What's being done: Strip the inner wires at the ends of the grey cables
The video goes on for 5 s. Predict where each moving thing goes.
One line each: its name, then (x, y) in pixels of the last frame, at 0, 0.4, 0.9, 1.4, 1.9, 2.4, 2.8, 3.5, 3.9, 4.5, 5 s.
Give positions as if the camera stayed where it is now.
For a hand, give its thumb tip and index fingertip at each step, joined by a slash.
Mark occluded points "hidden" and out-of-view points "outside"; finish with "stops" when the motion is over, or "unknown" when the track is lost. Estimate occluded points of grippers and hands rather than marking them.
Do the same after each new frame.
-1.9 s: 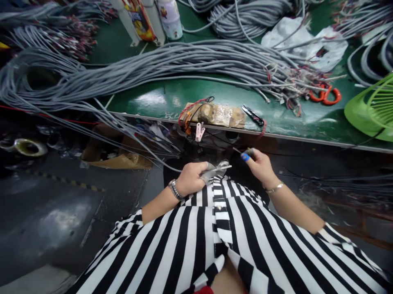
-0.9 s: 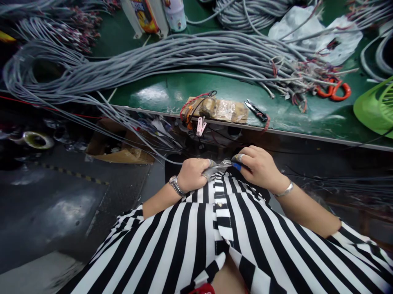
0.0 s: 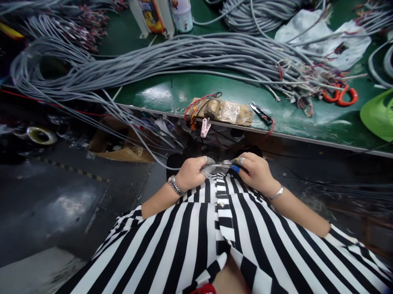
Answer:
thin black pick tool: (232, 163) (232, 163) (230, 162) (231, 162) (231, 161) (232, 163) (232, 163) (230, 156) (241, 161) (231, 163) (230, 166)
left hand: (213, 168)/(215, 165) (211, 168)/(212, 165) (213, 169)/(213, 167) (214, 169)/(213, 167) (213, 169)/(212, 169) (213, 169)/(213, 166) (213, 169)/(213, 167) (217, 175)/(214, 176) (212, 169)/(213, 167) stops
right hand: (236, 166)/(234, 166) (236, 166)/(235, 165) (232, 165)/(232, 168) (234, 166)/(234, 168) (232, 164)/(232, 166) (235, 166)/(233, 166) (235, 166)/(233, 166) (237, 155)/(237, 156) (245, 164)/(244, 163) (234, 166)/(235, 167) (232, 170)/(232, 170)

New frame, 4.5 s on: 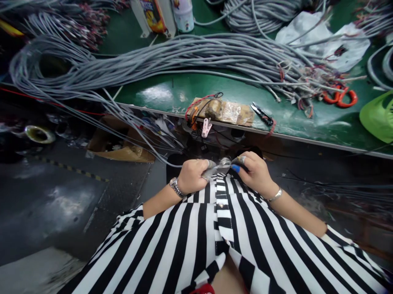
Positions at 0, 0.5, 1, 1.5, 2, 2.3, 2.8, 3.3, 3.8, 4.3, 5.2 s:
grey cable with stripped end: (169, 164) (169, 166) (170, 164) (170, 166) (177, 164) (169, 166) (164, 170) stops
thin black pick tool: (232, 163) (231, 166) (231, 161) (231, 163) (241, 143) (241, 147) (233, 160) (232, 158) (230, 160) stops
left hand: (214, 170)/(213, 169) (213, 169)/(212, 167) (215, 172)/(216, 171) (214, 171)/(215, 170) (222, 183)/(220, 184) (215, 168)/(216, 166) (214, 168)/(214, 165) (211, 168)/(211, 168) stops
right hand: (235, 166)/(236, 167) (233, 170)/(233, 171) (234, 163)/(233, 165) (235, 165)/(235, 166) (245, 145)/(243, 148) (244, 153)/(244, 152) (234, 163)/(234, 163) (236, 160)/(234, 156) (233, 162)/(237, 161) (228, 162)/(235, 166) (230, 163)/(238, 167)

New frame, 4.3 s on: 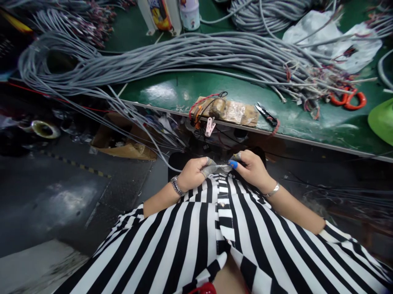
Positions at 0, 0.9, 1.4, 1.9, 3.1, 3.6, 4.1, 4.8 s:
right hand: (231, 162)/(237, 167) (233, 163)/(241, 168) (232, 163)/(240, 169) (231, 164)/(239, 169) (232, 163)/(240, 169) (232, 162)/(235, 165) (232, 165)/(234, 166) (223, 165)/(225, 151)

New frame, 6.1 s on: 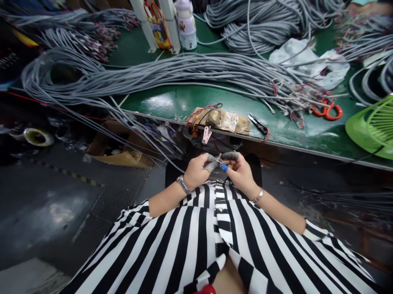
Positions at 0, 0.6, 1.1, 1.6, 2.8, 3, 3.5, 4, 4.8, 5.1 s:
grey cable with stripped end: (170, 162) (167, 170) (165, 162) (186, 172) (163, 164) (166, 164) (166, 164) (166, 163) (166, 163) (164, 167)
thin black pick tool: hidden (236, 160) (234, 160) (230, 162) (237, 163) (230, 170) (229, 169) (228, 169) (224, 161) (251, 146)
left hand: (215, 164)/(215, 163) (210, 157)/(207, 161) (206, 155)/(203, 157) (171, 145)/(177, 153) (208, 175)/(211, 170) (207, 174)/(211, 171) (203, 174)/(208, 173) (203, 174)/(206, 174) (207, 177)/(208, 177) (208, 174)/(209, 173)
right hand: (221, 166)/(225, 157) (217, 175)/(217, 166) (220, 171)/(219, 167) (218, 170)/(218, 173) (239, 164)/(234, 170) (234, 173)/(233, 173) (231, 172)/(233, 173) (228, 172)/(231, 174) (228, 162)/(231, 169) (252, 144)/(249, 151)

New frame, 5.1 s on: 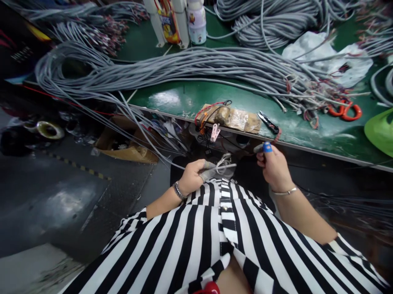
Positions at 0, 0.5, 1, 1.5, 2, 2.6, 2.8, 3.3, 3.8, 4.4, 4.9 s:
grey cable with stripped end: (171, 163) (172, 160) (174, 160) (174, 161) (178, 157) (180, 154) (180, 153) (180, 152) (164, 167) (159, 156) (160, 154)
thin black pick tool: (261, 145) (238, 156) (237, 155) (241, 151) (248, 152) (247, 152) (246, 151) (243, 150) (230, 158) (252, 145) (231, 131)
left hand: (215, 173)/(216, 171) (217, 176)/(215, 173) (218, 177)/(217, 174) (225, 176)/(225, 167) (209, 154)/(211, 155) (218, 162)/(216, 165) (210, 168)/(209, 176) (220, 174)/(222, 169) (204, 166)/(209, 169) (194, 166)/(200, 166) (207, 145)/(209, 145)
right hand: (263, 144)/(258, 150) (223, 166)/(222, 154) (224, 167)/(223, 158) (226, 162)/(224, 158) (232, 157)/(228, 153) (230, 158)/(227, 154) (232, 156)/(231, 155) (229, 153)/(232, 153) (227, 163)/(223, 152) (233, 146)/(230, 151) (216, 129)/(219, 137)

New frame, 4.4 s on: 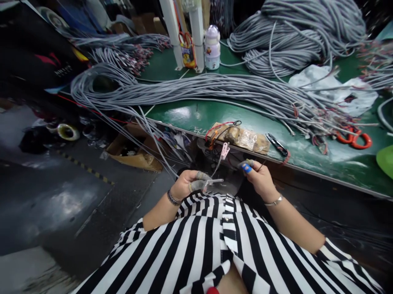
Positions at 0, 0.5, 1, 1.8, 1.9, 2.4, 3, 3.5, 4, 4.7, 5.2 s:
grey cable with stripped end: (171, 170) (171, 167) (173, 166) (171, 171) (171, 173) (169, 174) (182, 174) (182, 173) (174, 164) (177, 165) (178, 169)
thin black pick tool: (261, 166) (241, 150) (242, 143) (243, 148) (243, 149) (245, 162) (253, 184) (255, 173) (248, 159) (239, 145) (242, 145)
left hand: (204, 183)/(209, 183) (217, 162)/(219, 161) (219, 162)/(219, 162) (215, 173)/(216, 172) (212, 178)/(213, 176) (207, 181)/(205, 175) (217, 186)/(216, 189) (220, 197)/(222, 197) (213, 169)/(215, 166) (218, 163)/(219, 163) (217, 170)/(217, 170)
right hand: (242, 164)/(239, 169) (226, 147)/(229, 155) (231, 139)/(225, 153) unknown

